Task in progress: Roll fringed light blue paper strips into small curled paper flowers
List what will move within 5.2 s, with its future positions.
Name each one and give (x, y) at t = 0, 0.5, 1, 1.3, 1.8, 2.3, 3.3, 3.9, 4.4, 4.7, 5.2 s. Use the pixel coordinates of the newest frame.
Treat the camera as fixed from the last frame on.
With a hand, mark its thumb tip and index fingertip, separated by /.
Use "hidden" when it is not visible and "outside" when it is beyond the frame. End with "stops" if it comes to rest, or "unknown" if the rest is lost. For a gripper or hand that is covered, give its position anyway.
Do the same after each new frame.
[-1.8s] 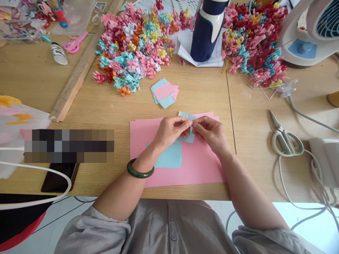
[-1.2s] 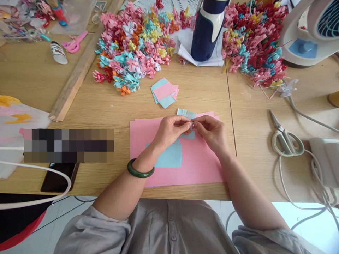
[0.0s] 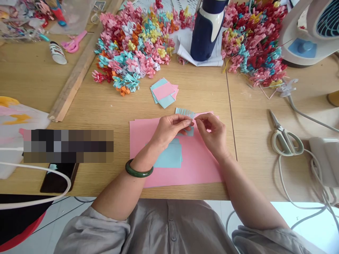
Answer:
left hand: (193, 120)/(192, 121) (193, 120)/(192, 119) (192, 122)/(191, 122) (191, 125)/(194, 112) (193, 118)/(190, 127) (193, 120)/(192, 123) (192, 121)/(193, 121) (191, 119)/(195, 118) (192, 121)/(193, 123) stops

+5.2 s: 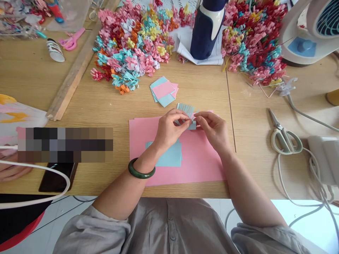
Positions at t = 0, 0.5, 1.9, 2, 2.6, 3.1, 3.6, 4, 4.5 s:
fringed light blue paper: (187, 115) (186, 115) (196, 139) (196, 139) (196, 137) (194, 136) stops
left hand: (191, 121)/(191, 122) (188, 121)/(191, 122) (191, 128)/(193, 130) (191, 128)/(192, 130) (188, 121)/(190, 123) (191, 120)/(190, 125) (192, 118)/(192, 125) (193, 122)/(193, 124) (190, 118)/(191, 121)
right hand: (196, 116)/(194, 117) (192, 121)/(191, 123) (200, 127)/(201, 130) (197, 130)/(200, 131) (198, 125)/(198, 127) (192, 122)/(193, 126) stops

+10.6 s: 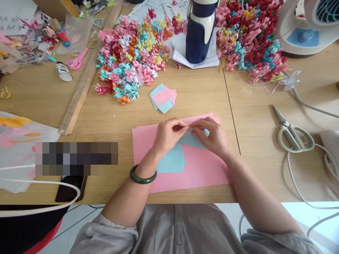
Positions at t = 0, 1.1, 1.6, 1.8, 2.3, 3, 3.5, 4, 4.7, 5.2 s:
left hand: (191, 128)/(189, 130) (192, 130)/(188, 130) (193, 133)/(189, 133) (192, 132)/(189, 133) (195, 132)/(190, 135) (194, 126)/(197, 124) (195, 125)/(196, 130) (195, 124)/(192, 128) (196, 126)/(194, 130) (195, 127)/(194, 131)
right hand: (195, 128)/(190, 130) (198, 129)/(195, 131) (203, 123)/(199, 125) (200, 131)/(192, 130) (194, 133)/(194, 136) (197, 122)/(198, 129) (194, 124)/(196, 129) (193, 124)/(191, 128) (196, 126)/(193, 128) (196, 127)/(193, 131)

